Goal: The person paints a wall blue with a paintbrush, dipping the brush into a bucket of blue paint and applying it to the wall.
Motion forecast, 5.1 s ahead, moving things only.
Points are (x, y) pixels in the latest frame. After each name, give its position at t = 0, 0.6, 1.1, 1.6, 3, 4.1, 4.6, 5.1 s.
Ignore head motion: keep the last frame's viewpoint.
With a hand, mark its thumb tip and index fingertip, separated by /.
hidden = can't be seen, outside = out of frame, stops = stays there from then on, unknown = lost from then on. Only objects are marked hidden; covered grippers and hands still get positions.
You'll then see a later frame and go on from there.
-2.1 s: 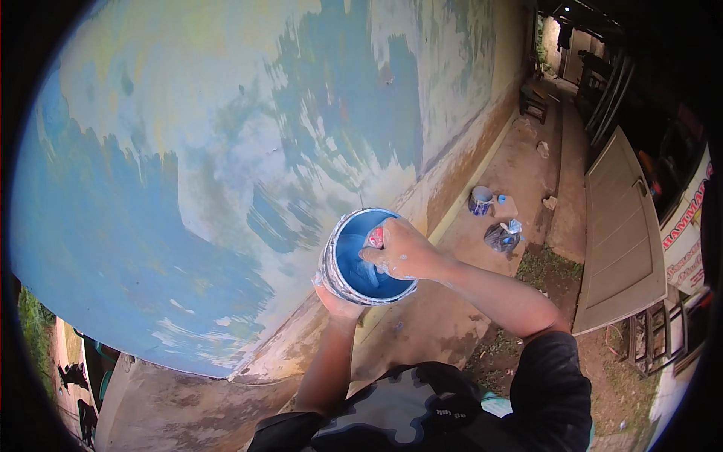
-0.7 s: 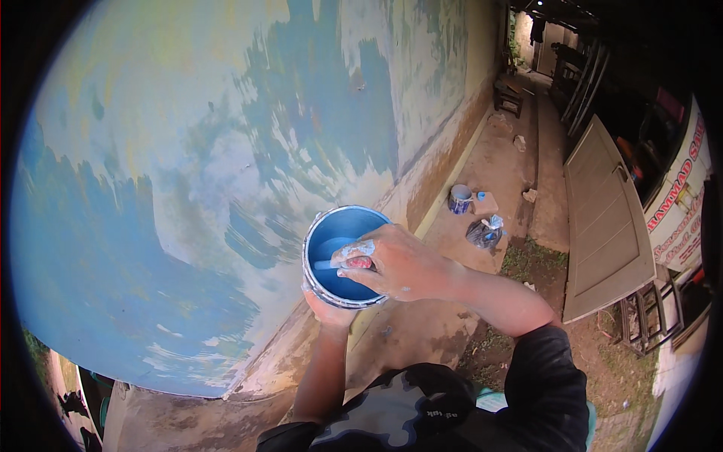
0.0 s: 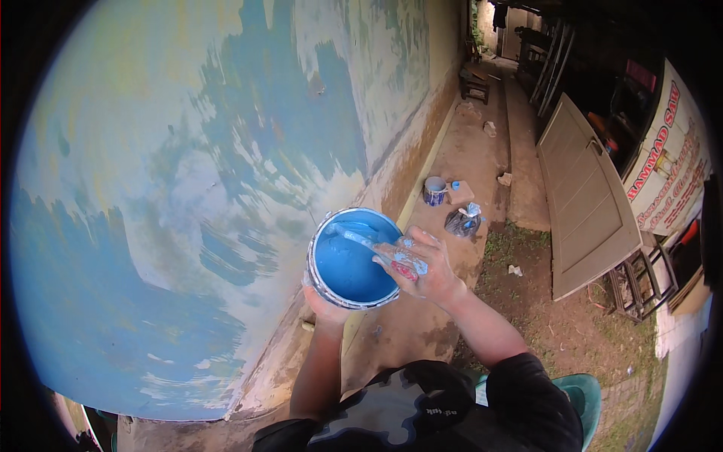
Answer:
paint-splattered small bucket: (356, 259) (335, 271) (276, 289) (227, 268) (214, 272) (247, 200) (218, 186) (250, 168)
paintbrush with red-tipped handle: (373, 245) (343, 265) (287, 281) (204, 225) (168, 36) outside (216, 10) outside
left hand: (325, 274)/(330, 243) (340, 288)/(312, 265) (250, 318)/(260, 288) (198, 309)/(207, 275) (195, 311)/(202, 278) (231, 250)/(234, 214) (203, 233)/(209, 192) (235, 215)/(238, 180)
right hand: (381, 262)/(376, 247) (356, 276)/(346, 265) (307, 296)/(291, 282) (223, 231)/(209, 214) (173, 53)/(173, 38) outside (228, 17)/(215, 10) outside

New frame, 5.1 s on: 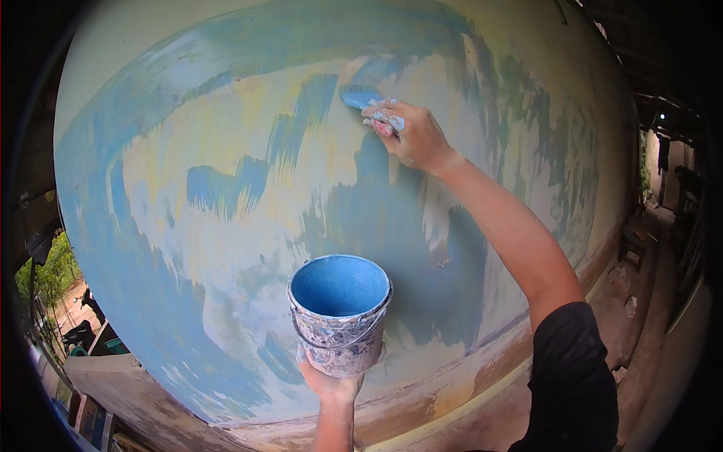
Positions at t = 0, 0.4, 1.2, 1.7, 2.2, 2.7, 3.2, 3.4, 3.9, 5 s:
paint-splattered small bucket: (340, 314) (376, 303) (408, 293) (430, 292) (409, 318) (397, 328) (398, 334) (405, 331) (432, 309) (443, 298)
paintbrush with red-tipped handle: (368, 107) (392, 108) (455, 119) (464, 191) (461, 235) (459, 240) (456, 253) (471, 186) (495, 201) (493, 238)
left hand: (301, 346)/(324, 318) (344, 331)/(361, 305) (378, 321)/(394, 296) (404, 315)/(420, 293) (382, 343)/(396, 322) (368, 351)/(383, 330) (372, 355)/(389, 334) (379, 351)/(397, 330) (404, 331)/(421, 310) (422, 320)/(435, 299)
right hand: (380, 117)/(373, 102) (405, 117)/(396, 107) (461, 128)/(457, 118) (474, 203)/(467, 194) (472, 251)/(461, 246) (471, 253)/(461, 246) (467, 268)/(456, 260) (477, 194)/(470, 184) (505, 209)/(498, 202) (503, 244)/(495, 238)

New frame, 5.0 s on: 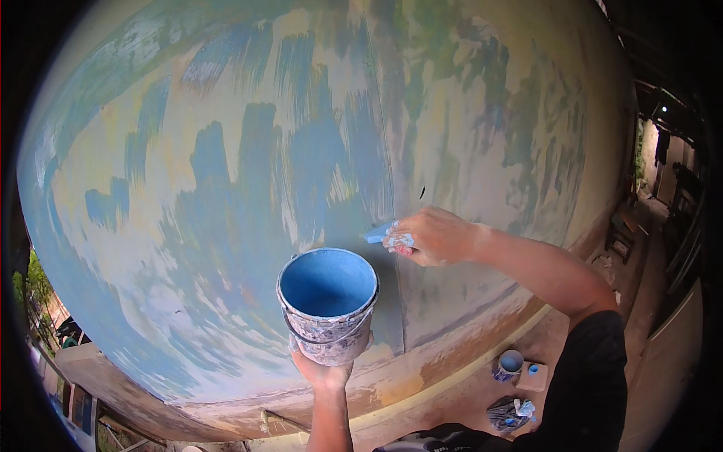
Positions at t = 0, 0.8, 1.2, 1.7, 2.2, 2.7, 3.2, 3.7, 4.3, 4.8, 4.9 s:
paint-splattered small bucket: (328, 305) (296, 294) (287, 279) (292, 273) (275, 292) (272, 298) (270, 304) (273, 297) (275, 297) stops
paintbrush with red-tipped handle: (386, 237) (356, 131) (353, 71) (300, 92) (259, 107) (241, 143) (264, 166) (272, 110) (285, 109) (296, 55) (282, 93)
left hand: (297, 330)/(316, 306) (267, 320)/(285, 294) (255, 310)/(275, 280) (260, 306)/(278, 276) (247, 334)/(262, 299) unknown
right hand: (402, 247)/(390, 237) (364, 139)/(363, 131) (355, 69)/(358, 65) (298, 92)/(318, 88) (260, 105)/(267, 99) (250, 153)/(253, 147) (269, 176)/(262, 163) (277, 125)/(281, 125) (285, 129)/(290, 123) (299, 70)/(298, 62) (287, 112)/(285, 105)

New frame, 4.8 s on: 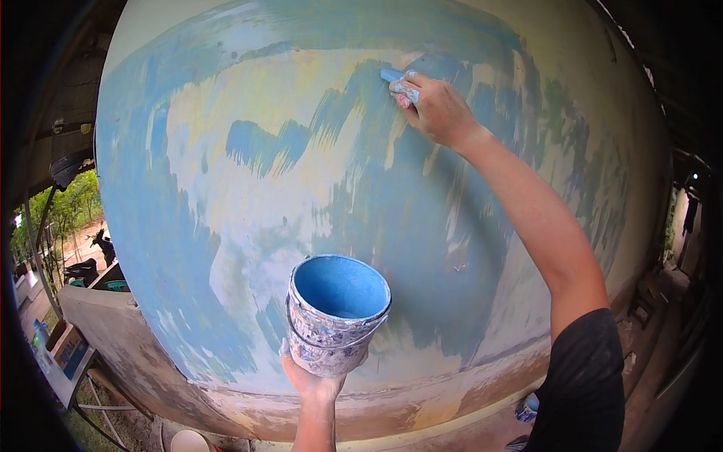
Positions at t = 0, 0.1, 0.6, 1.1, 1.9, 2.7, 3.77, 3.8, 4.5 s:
paint-splattered small bucket: (336, 314) (333, 315) (308, 322) (279, 338) (278, 340) (277, 387) (291, 397) stops
paintbrush with red-tipped handle: (398, 85) (379, 121) (342, 105) (282, 227) (279, 156) (266, 376) (279, 402) (277, 401) (280, 384)
left hand: (286, 341)/(310, 316) (283, 342)/(305, 315) (267, 355)/(288, 327) (241, 370)/(262, 341) (242, 371)/(258, 343) (237, 411)/(246, 385) (257, 414)/(269, 393) stops
right hand: (399, 101)/(398, 93) (381, 141)/(380, 133) (346, 114)/(349, 112) (290, 237)/(285, 227) (283, 165)/(285, 161) (276, 377)/(271, 370) (292, 406)/(279, 399) (291, 410)/(275, 404) (280, 391)/(280, 384)

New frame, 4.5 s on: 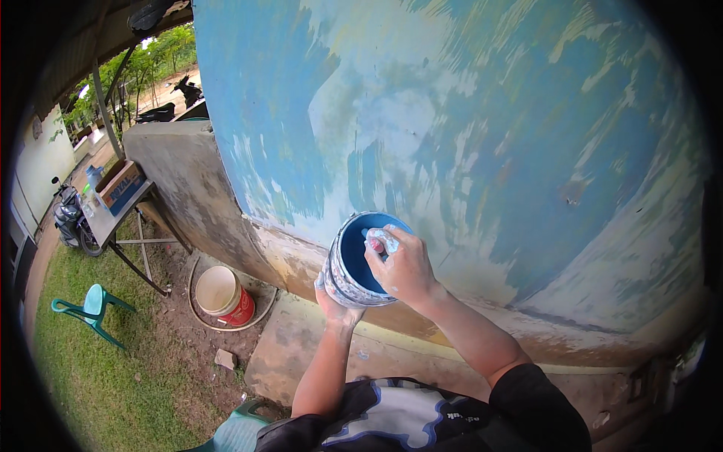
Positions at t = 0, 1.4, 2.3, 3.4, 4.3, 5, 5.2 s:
paintbrush with red-tipped handle: (374, 240) (362, 249) (361, 243) (356, 249) (386, 238) (397, 241) (409, 241)
right hand: (371, 247)/(373, 240) (368, 264)/(381, 258) (365, 254)/(363, 245) (358, 258)/(370, 256) (393, 258)/(390, 243) (398, 254)/(401, 244) (417, 250)/(417, 245)

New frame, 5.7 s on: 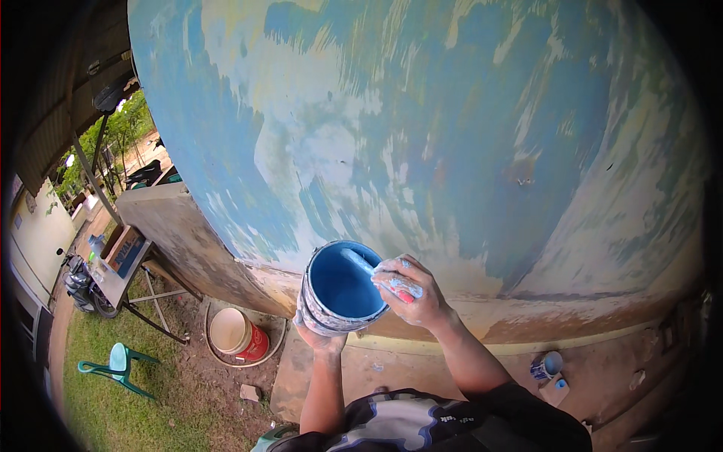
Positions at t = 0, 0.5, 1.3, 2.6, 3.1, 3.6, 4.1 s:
paint-splattered small bucket: (343, 287) (331, 289) (304, 255) (270, 252) (274, 255) (281, 250) (282, 248)
paintbrush with red-tipped handle: (377, 275) (357, 279) (299, 225) (287, 209) (270, 144) (257, 123) (260, 104)
left hand: (296, 309)/(318, 283) (287, 316)/(306, 289) (264, 261)/(286, 246) (244, 264)/(260, 249) (242, 265)/(259, 249) (251, 258)/(267, 242) (251, 258)/(270, 243)
right hand: (381, 288)/(377, 279) (359, 294)/(355, 285) (302, 233)/(303, 225) (290, 218)/(286, 207) (271, 151)/(273, 141) (263, 133)/(254, 126) (262, 119)/(260, 109)

